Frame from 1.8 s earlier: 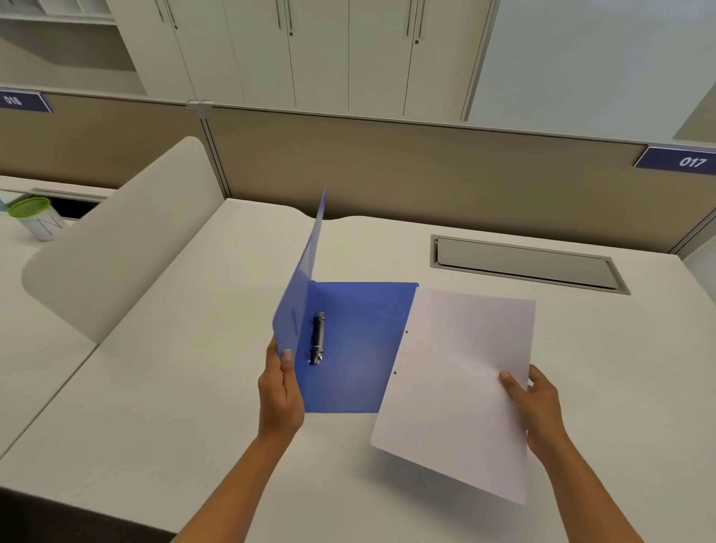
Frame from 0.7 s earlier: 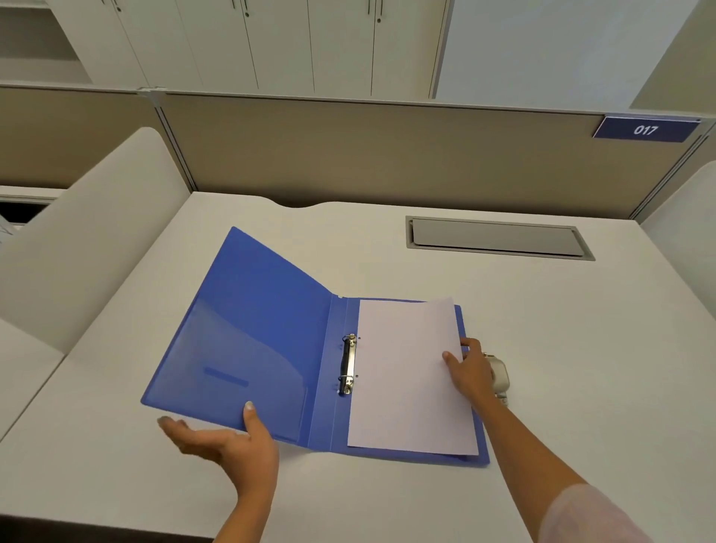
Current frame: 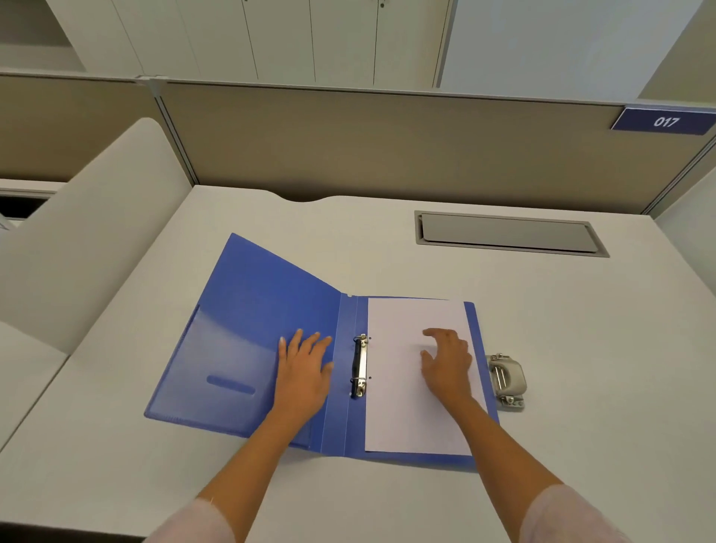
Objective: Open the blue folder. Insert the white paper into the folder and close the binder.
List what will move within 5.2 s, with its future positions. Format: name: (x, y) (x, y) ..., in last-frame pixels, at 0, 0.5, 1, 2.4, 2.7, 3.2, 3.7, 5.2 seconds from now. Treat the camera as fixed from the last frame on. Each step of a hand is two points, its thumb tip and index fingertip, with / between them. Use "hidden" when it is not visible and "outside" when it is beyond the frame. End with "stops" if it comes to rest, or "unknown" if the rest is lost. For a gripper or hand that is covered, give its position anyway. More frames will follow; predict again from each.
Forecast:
stack of white hole-punched paper: (418, 375) (418, 375) (418, 375) (418, 375) (418, 375) (422, 374) (431, 373) (449, 318)
left hand: (328, 364)/(326, 338) (349, 330)/(357, 334) (359, 315)/(354, 338) (369, 362)/(348, 348) (390, 413)/(347, 403) (400, 403)/(352, 401) (393, 399)/(382, 389) (399, 327)/(395, 315)
right hand: (425, 352)/(424, 333) (363, 332)/(363, 335) (365, 332)/(361, 343) (432, 370)/(431, 350) (438, 426)/(458, 386) (436, 433)/(463, 390) (447, 417)/(466, 391) (493, 335)/(486, 334)

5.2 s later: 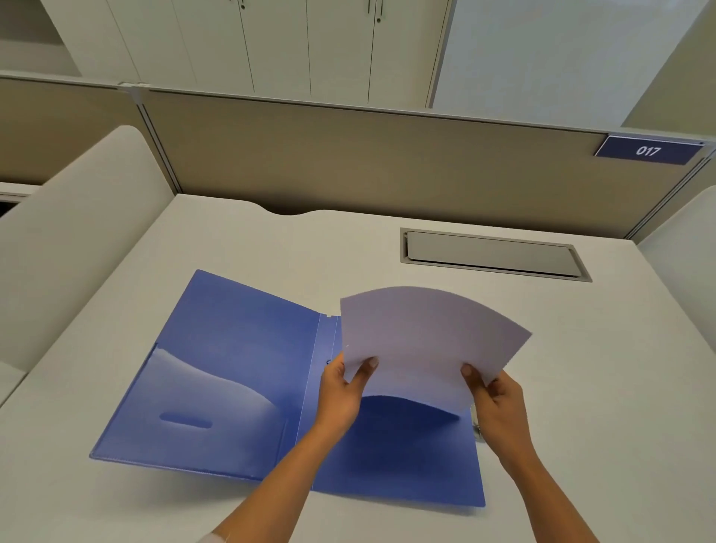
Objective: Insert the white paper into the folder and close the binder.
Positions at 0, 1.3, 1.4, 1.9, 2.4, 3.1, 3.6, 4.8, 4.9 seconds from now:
stack of white hole-punched paper: (425, 347) (420, 389) (417, 387) (398, 385) (403, 381) (402, 377) (407, 375) (390, 372) (389, 370)
left hand: (372, 356)/(369, 343) (349, 384)/(301, 342) (349, 386)/(303, 339) (334, 376)/(302, 327) (349, 381)/(305, 332) (344, 383)/(308, 337) (345, 383)/(304, 326) stops
right hand: (468, 367)/(462, 365) (457, 368)/(459, 365) (454, 366)/(455, 365) (435, 360)/(436, 361) (431, 349)/(427, 351) (430, 343)/(428, 347) (434, 343)/(433, 341) (418, 337)/(418, 338) (418, 339)/(419, 339)

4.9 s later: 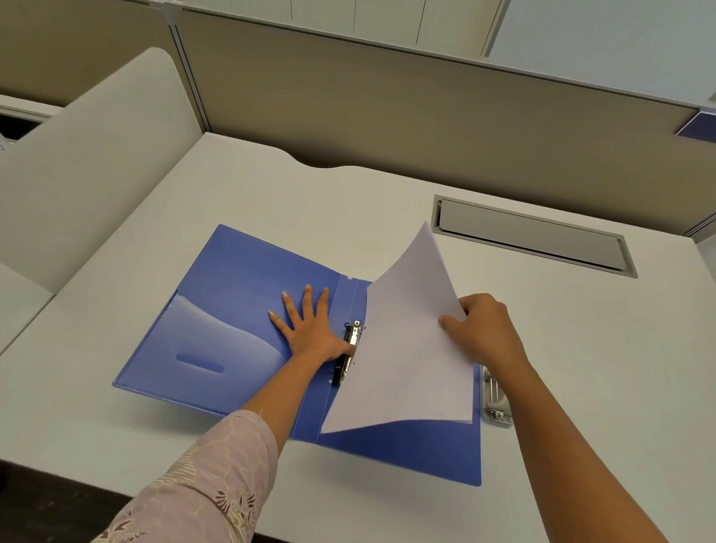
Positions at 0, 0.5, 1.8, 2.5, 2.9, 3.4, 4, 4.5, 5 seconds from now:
stack of white hole-punched paper: (408, 341) (409, 357) (426, 350) (412, 341) (409, 342) (409, 340) (409, 331) (408, 344) (403, 345)
left hand: (358, 344)/(323, 288) (360, 347)/(324, 289) (359, 388)/(339, 330) (353, 380)/(352, 342) (357, 386)/(356, 339) (353, 383)/(356, 339) (357, 379)/(352, 339) (357, 375)/(356, 349) (349, 343)/(345, 341)
right hand: (444, 314)/(445, 315) (452, 331)/(448, 339) (459, 321)/(460, 319) (443, 310)/(441, 304) (439, 308)/(435, 299) (442, 317)/(441, 319) (446, 327)/(451, 326) (443, 326)/(444, 323) (437, 322)/(441, 321)

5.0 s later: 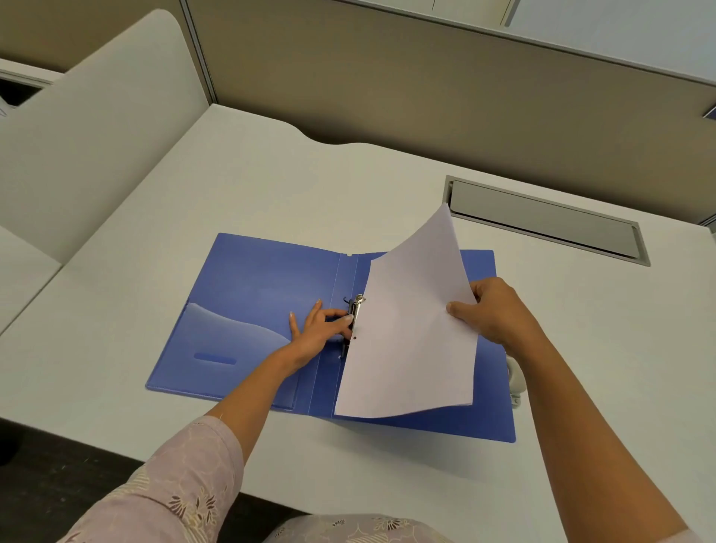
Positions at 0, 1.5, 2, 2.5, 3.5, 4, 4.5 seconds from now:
blue ring binder folder: (324, 334) (318, 347) stops
stack of white hole-punched paper: (412, 325) (415, 334) (415, 337) (414, 343) stops
left hand: (358, 321)/(353, 320) (354, 344)/(361, 349) (356, 347)/(356, 351) (355, 355)/(356, 364) (362, 369)/(369, 374) stops
right hand: (448, 302)/(452, 301) (445, 303)/(448, 300) (446, 304)/(447, 301) stops

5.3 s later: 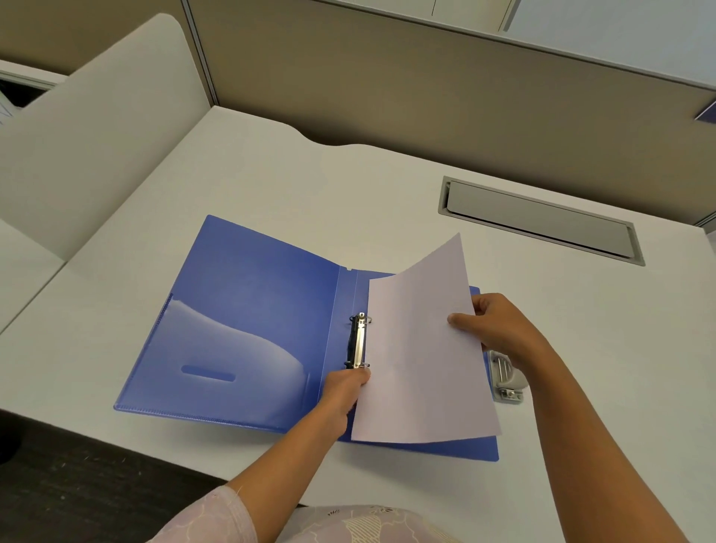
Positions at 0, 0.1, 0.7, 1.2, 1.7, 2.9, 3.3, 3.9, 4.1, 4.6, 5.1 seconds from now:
stack of white hole-punched paper: (423, 349) (422, 354) (422, 361) (421, 363) stops
left hand: (367, 373)/(365, 377) (366, 372)/(367, 378) (342, 346)/(340, 355) (362, 340)/(346, 327) (369, 338)/(346, 322) (363, 337)/(349, 339) (350, 321)/(342, 312) (351, 314)/(353, 317) stops
right hand: (450, 316)/(445, 313) (452, 319)/(447, 315) (463, 342)/(463, 338) (461, 346)/(468, 344) (469, 374)/(483, 356) (424, 376)/(435, 341) (404, 343)/(411, 322) (372, 319)/(368, 320) stops

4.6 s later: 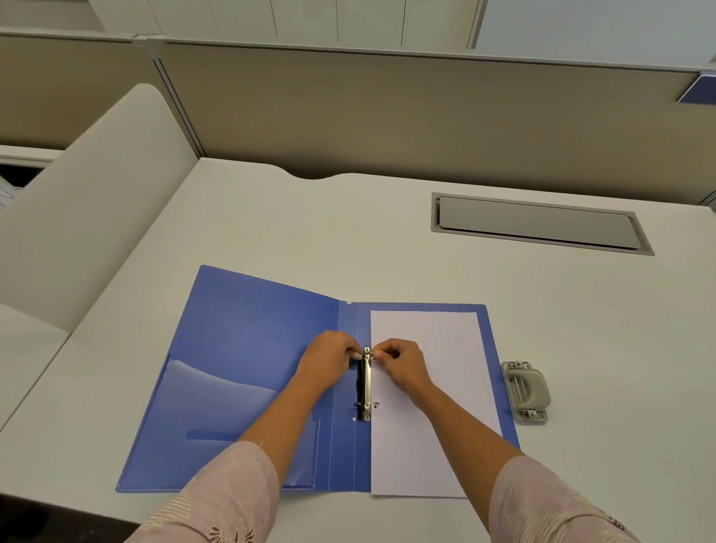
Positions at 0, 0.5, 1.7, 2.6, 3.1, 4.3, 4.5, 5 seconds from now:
blue ring binder folder: (329, 392) (328, 388) (339, 360) stops
single white paper sheet: hidden hidden hidden (420, 357) (415, 360) (293, 351) stops
left hand: (347, 349)/(360, 352) (351, 349)/(362, 350) (405, 389)/(408, 372) (457, 449)/(440, 376) (443, 351)/(437, 356) (253, 333)/(228, 318) (330, 339)/(327, 321) (463, 447)/(457, 389)
right hand: (376, 351)/(372, 353) (373, 349)/(371, 350) (438, 365)/(445, 340) (475, 375)/(478, 367) (482, 354)/(443, 363) (416, 400)/(438, 360) (435, 391)/(458, 356) (472, 394)/(471, 363)

